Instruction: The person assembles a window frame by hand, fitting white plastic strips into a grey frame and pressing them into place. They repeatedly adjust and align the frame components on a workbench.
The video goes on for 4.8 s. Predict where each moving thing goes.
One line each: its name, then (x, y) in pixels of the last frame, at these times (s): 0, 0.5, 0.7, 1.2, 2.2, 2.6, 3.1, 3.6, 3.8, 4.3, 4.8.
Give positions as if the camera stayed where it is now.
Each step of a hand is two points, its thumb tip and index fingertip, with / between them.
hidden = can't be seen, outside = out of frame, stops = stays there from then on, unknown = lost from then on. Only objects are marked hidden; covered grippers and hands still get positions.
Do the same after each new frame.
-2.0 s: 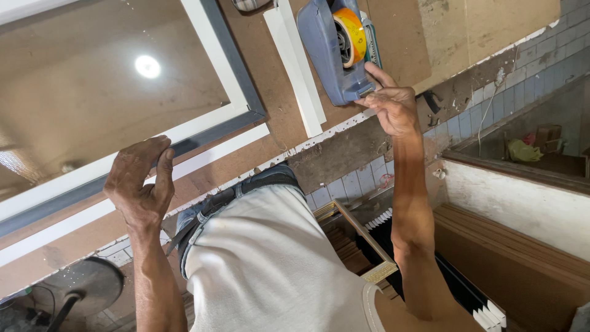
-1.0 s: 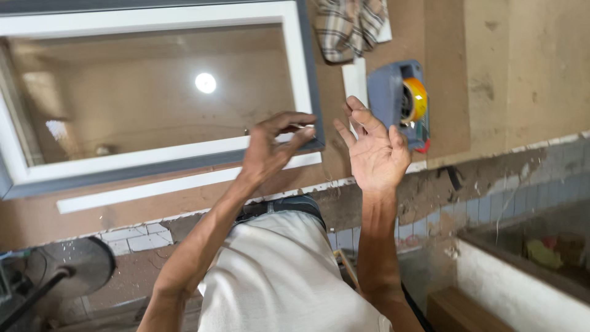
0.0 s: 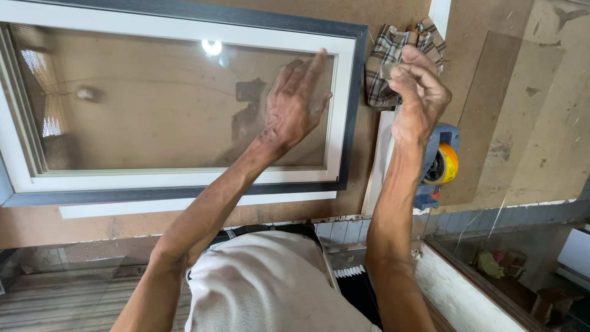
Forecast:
piece of clear tape: (389, 71) (377, 48) (356, 42) (339, 43) hidden hidden hidden hidden hidden hidden hidden
piece of clear tape: hidden hidden hidden hidden hidden hidden hidden (428, 223) (426, 223) (440, 244) (395, 259)
left hand: (330, 99)/(324, 63) (339, 95)/(338, 63) (339, 94)/(340, 63) (338, 99)/(333, 51) (335, 108)/(340, 41) (319, 106)/(326, 54) (344, 167)/(342, 154) (331, 254)/(327, 236) (343, 271)/(343, 251) (362, 281)/(369, 264) (392, 264)/(398, 257)
right hand: (392, 74)/(394, 70) (390, 61)/(389, 47) (376, 47)/(366, 39) (364, 37)/(347, 35) (467, 203)/(480, 190) (444, 227)/(445, 215) (434, 214)/(431, 210) (427, 229)/(426, 225) (423, 227)/(424, 223) (431, 248)/(431, 240) (395, 272)/(395, 257)

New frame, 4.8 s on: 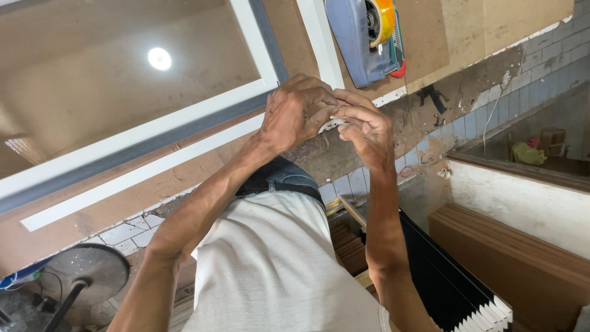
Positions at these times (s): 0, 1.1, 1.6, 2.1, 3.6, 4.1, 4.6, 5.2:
piece of clear tape: (334, 111) (259, 88) (248, 84) (247, 84) hidden hidden hidden hidden
piece of clear tape: hidden hidden hidden hidden hidden (375, 66) (350, 85) (59, 110)
left hand: (328, 113)/(330, 101) (218, 67)/(231, 49) (219, 85)/(232, 67) (222, 86)/(240, 83) (253, 103)/(238, 71) (256, 102)/(239, 74) (275, 84)/(267, 68) (5, 137)/outside
right hand: (346, 130)/(337, 112) (276, 94)/(273, 87) (258, 98)/(253, 93) (256, 97)/(252, 90) (381, 63)/(378, 60) (374, 75)/(374, 71) (355, 106)/(351, 89) (103, 140)/(81, 121)

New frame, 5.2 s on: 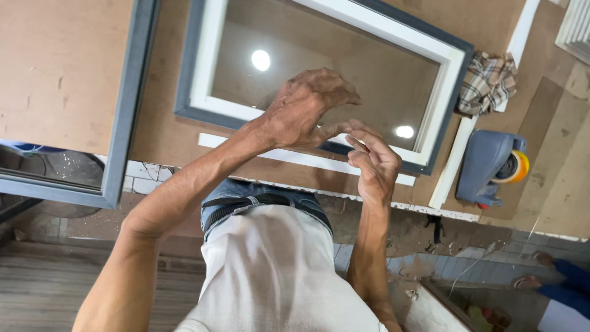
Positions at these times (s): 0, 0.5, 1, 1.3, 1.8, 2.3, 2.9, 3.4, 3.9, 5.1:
piece of clear tape: (350, 123) (217, 11) outside outside outside outside outside outside outside hidden
left hand: (344, 132)/(352, 105) (209, 9)/(209, 1) outside outside outside outside outside outside outside (270, 113)/(258, 102)
right hand: (357, 158)/(355, 137) (266, 66)/(274, 29) (207, 61)/(220, 2) (208, 62)/(220, 5) (210, 64)/(219, 7) (210, 63)/(220, 9) (211, 63)/(222, 9) (210, 64)/(221, 7) (210, 61)/(220, 7) (539, 204)/(545, 198)

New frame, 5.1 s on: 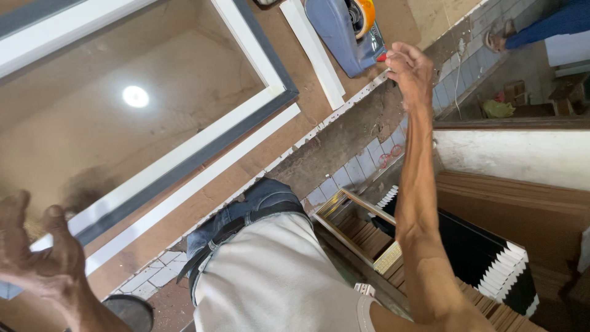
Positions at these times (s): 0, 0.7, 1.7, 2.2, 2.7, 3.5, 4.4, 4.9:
piece of clear tape: hidden hidden (375, 79) (162, 194) (36, 302) (43, 287) (39, 290) (43, 276)
left hand: (44, 214)/(27, 212) (200, 185)/(195, 177) (260, 168)/(254, 155) (166, 199)/(166, 186) (37, 310)/(48, 301) (40, 292)/(52, 288) (19, 317)/(8, 316) (32, 277)/(6, 281)
right hand: (388, 56)/(392, 44) (388, 64)/(386, 60) (394, 89)/(384, 81) (191, 170)/(153, 186) (60, 244)/(20, 244) (68, 264)/(25, 268) (42, 277)/(16, 271) (50, 276)/(18, 268)

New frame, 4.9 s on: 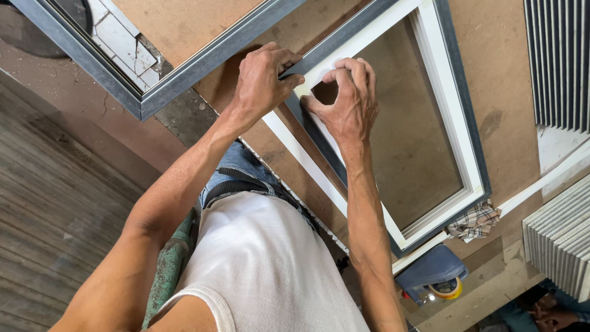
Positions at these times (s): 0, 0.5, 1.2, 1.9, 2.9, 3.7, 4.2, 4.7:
grey rectangular frame: (157, 23) (157, 23) (157, 23) outside (407, 116) (380, 93) (356, 84) (360, 42)
left hand: (302, 82)/(298, 58) (304, 80)/(301, 60) (307, 19)/outside outside (334, 135)/(373, 69) (293, 84)/(291, 48) (288, 110)/(287, 67) (430, 240)/(437, 224)
right hand: (305, 100)/(327, 85) (294, 101)/(332, 82) (417, 240)/(435, 240) (456, 262)/(467, 251) (409, 258)/(435, 254) (400, 248)/(415, 251) (398, 249)/(418, 247) (394, 316)/(391, 316)

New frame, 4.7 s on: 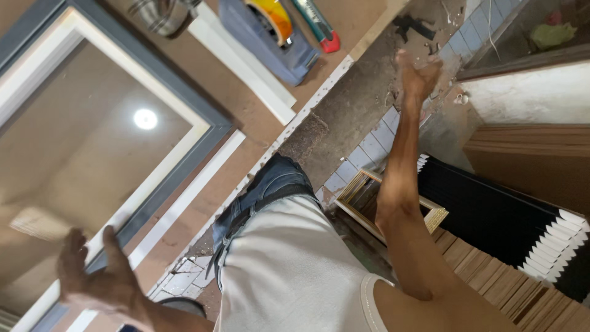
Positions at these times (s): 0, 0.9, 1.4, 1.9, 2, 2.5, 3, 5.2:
grey rectangular frame: (78, 157) (78, 157) (78, 157) (78, 157) (126, 154) (125, 151) (108, 152) (93, 163)
clear glass pane: hidden outside (179, 99) (32, 237) (33, 234) (23, 228) (17, 218) (24, 184)
left hand: (105, 232)/(77, 236) (197, 154)/(184, 142) outside outside outside outside outside unknown
right hand: (385, 69)/(392, 67) (463, 58)/(459, 76) (366, 27)/(358, 48) (167, 132)/(161, 99) (165, 134)/(161, 100) (161, 127)/(158, 96) (160, 113)/(156, 89) (178, 102)/(187, 95)

